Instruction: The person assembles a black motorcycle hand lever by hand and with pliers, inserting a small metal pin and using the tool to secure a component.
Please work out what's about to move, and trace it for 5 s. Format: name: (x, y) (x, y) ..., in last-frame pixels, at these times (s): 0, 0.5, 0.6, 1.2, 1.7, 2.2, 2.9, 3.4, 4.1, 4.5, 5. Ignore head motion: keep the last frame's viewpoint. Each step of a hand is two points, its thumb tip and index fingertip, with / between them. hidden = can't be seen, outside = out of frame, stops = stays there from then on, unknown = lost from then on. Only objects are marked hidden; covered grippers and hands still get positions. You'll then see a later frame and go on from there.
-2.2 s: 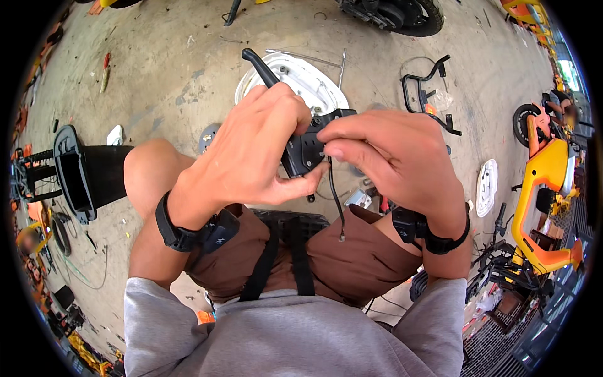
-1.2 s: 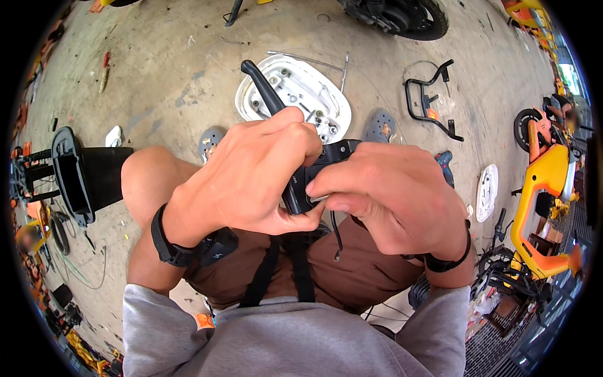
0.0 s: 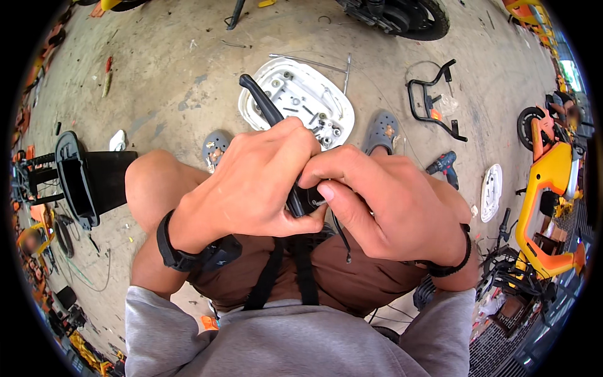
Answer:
black brake lever assembly with cable: (301, 188) (296, 183) (295, 183) (288, 182) (287, 171) (298, 172) (300, 173) (299, 176) (295, 172) (289, 174) (285, 171)
small metal pin: (319, 200) (313, 194) (311, 193) (305, 197) (301, 182) (310, 159) (315, 193) (310, 196) (305, 191) (295, 192) (294, 187)
left hand: (318, 200)/(307, 165) (313, 195)/(305, 153) (313, 195)/(305, 153) (307, 201)/(290, 153) (298, 181)/(279, 146) (308, 185)/(288, 152) (305, 192)/(291, 158) (307, 194)/(292, 162) (296, 190)/(284, 158) (291, 188)/(277, 157) (286, 187)/(275, 155)
right hand: (330, 193)/(323, 177) (321, 187)/(311, 171) (319, 188)/(310, 172) (318, 198)/(306, 187) (307, 175)/(307, 164) (337, 163)/(326, 158) (337, 197)/(343, 187) (336, 206)/(333, 192) (333, 197)/(325, 186) (321, 198)/(315, 190) (316, 187)/(308, 181)

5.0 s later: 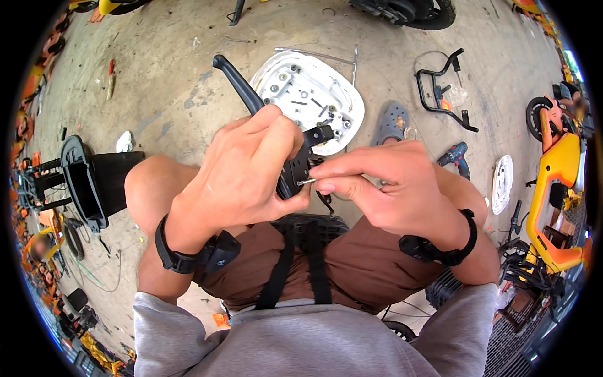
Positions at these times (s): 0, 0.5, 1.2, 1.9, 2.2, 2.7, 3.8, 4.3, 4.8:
black brake lever assembly with cable: (296, 165) (295, 162) (298, 111) (259, 88) (258, 77) (237, 70) (267, 78) (265, 68) (278, 60)
small metal pin: (306, 182) (306, 175) (387, 82) (368, 100) (355, 115) hidden hidden hidden hidden
adjustable wrench with black handle: hidden (322, 186) (322, 186) (322, 186) (322, 186) hidden (318, 173) (387, 99) (357, 91)
left hand: (298, 182)/(285, 148) (300, 176)/(286, 143) (306, 120)/(275, 98) (237, 63)/(259, 82) (228, 56)/(256, 67) (205, 62)/(233, 64) (238, 66)/(279, 72) (239, 62)/(275, 57) (247, 62)/(276, 53)
right hand: (330, 181)/(321, 175) (324, 173)/(315, 167) (400, 84)/(382, 78) (354, 104)/(354, 94) (346, 118)/(347, 112) (310, 144)/(308, 145) (313, 181)/(323, 179) (391, 117)/(397, 103) (366, 115)/(374, 86)

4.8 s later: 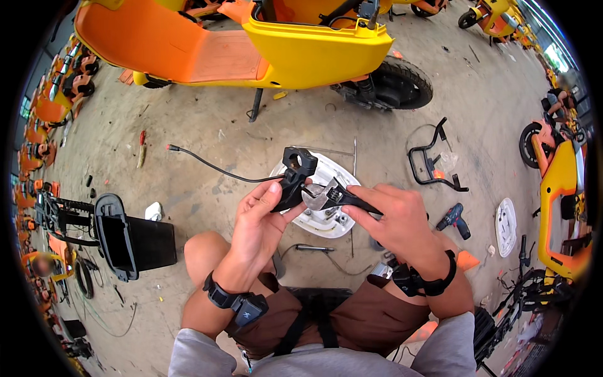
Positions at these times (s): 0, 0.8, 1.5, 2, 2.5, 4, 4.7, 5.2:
black brake lever assembly with cable: (293, 181) (299, 183) (300, 186) (297, 188) (299, 190) (307, 191) (299, 189) (297, 194)
adjustable wrench with black handle: (343, 197) (349, 202) (338, 208) (334, 208) (335, 209) (338, 212) (330, 210) (329, 209)
left hand: (275, 183)/(292, 175) (282, 186)/(294, 175) (283, 191)/(293, 180) (278, 187)/(294, 181) (279, 189)/(295, 180) (290, 196)/(298, 181) (282, 196)/(290, 182) (285, 199)/(292, 184)
right hand: (350, 212)/(355, 191) (354, 218)/(360, 194) (341, 224)/(344, 212) (341, 209)/(344, 207) (343, 215)/(344, 207) (347, 214)/(345, 210) (342, 211)/(340, 208) (340, 210)/(339, 205)

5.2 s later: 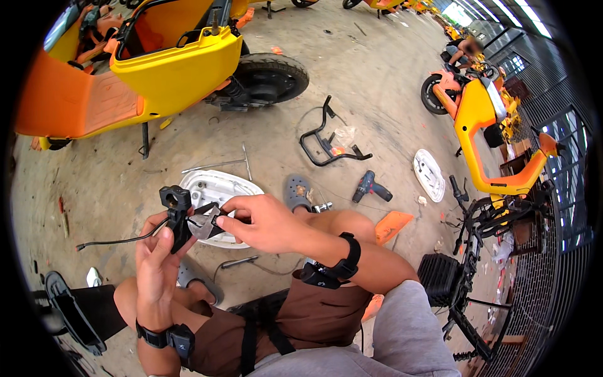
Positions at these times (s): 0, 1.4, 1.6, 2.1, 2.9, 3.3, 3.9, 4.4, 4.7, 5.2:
black brake lever assembly with cable: (177, 219) (185, 217) (187, 217) (188, 218) (190, 218) stops
adjustable wrench with black handle: (213, 223) (225, 221) (225, 221) (227, 222) (228, 223) (227, 224) (226, 228) stops
left hand: (165, 227)/(172, 211) (178, 234)/(178, 209) (181, 235)/(181, 210) stops
right hand: (222, 221)/(223, 216) (229, 220)/(232, 214) (231, 220)/(236, 213) (232, 223)/(235, 215) (230, 221)/(233, 215) (231, 224)/(233, 218) (226, 222)/(233, 232) stops

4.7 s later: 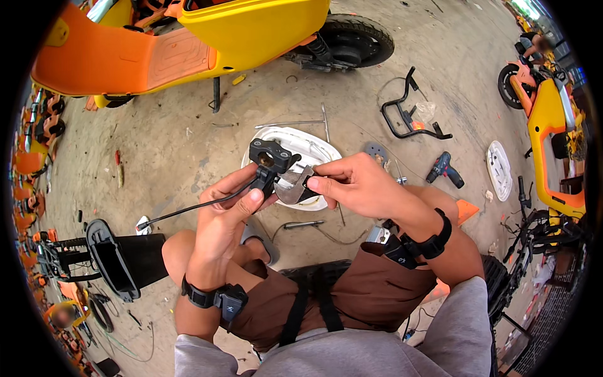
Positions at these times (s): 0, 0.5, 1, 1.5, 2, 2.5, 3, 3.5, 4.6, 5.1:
black brake lever assembly with cable: (266, 173) (266, 175) (266, 177) (265, 176) (267, 179) (262, 177) (261, 171) (270, 169) (295, 159) (315, 154)
adjustable wrench with black handle: (303, 186) (306, 188) (305, 188) (302, 187) (304, 189) (304, 193) (306, 199) (325, 155) (325, 135) (350, 131)
right hand: (309, 183)/(310, 188) (313, 185)/(312, 191) (312, 186)/(311, 190) (311, 187)/(311, 184) (314, 187)/(315, 189) (309, 184)/(314, 206) (302, 219)/(311, 198) (307, 176)/(307, 161) (299, 151)/(307, 147) (328, 149)/(333, 142)

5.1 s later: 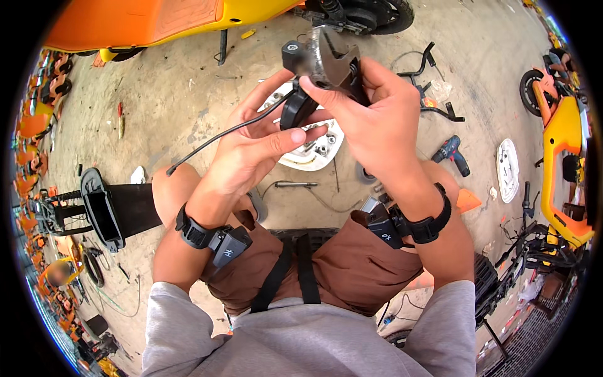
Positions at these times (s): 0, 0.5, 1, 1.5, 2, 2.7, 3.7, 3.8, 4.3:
black brake lever assembly with cable: (298, 94) (308, 81) (314, 72) (370, 82) (375, 90) (339, 75) (349, 116) (342, 110) (329, 113)
small metal pin: hidden hidden hidden hidden hidden hidden (278, 108) (305, 103) (293, 102)
adjustable wrench with black handle: (339, 71) (350, 66) (340, 108) (390, 112) (397, 122) (347, 101) (437, 110) (425, 85) (411, 80)
left hand: (302, 130)/(295, 73) (299, 135)/(301, 74) (278, 122)/(281, 116) (308, 155)/(306, 154) (312, 155)/(312, 155) (333, 160)/(335, 148) (276, 117)/(282, 100) (293, 118)/(297, 97) (288, 116)/(281, 95)
right hand: (310, 87)/(320, 83) (325, 81)/(331, 71) (346, 112)/(337, 64) (369, 107)/(380, 69) (381, 119)/(384, 82) (362, 114)/(360, 63) (361, 111)/(370, 87) (382, 104)/(367, 83) (363, 103)/(353, 74)

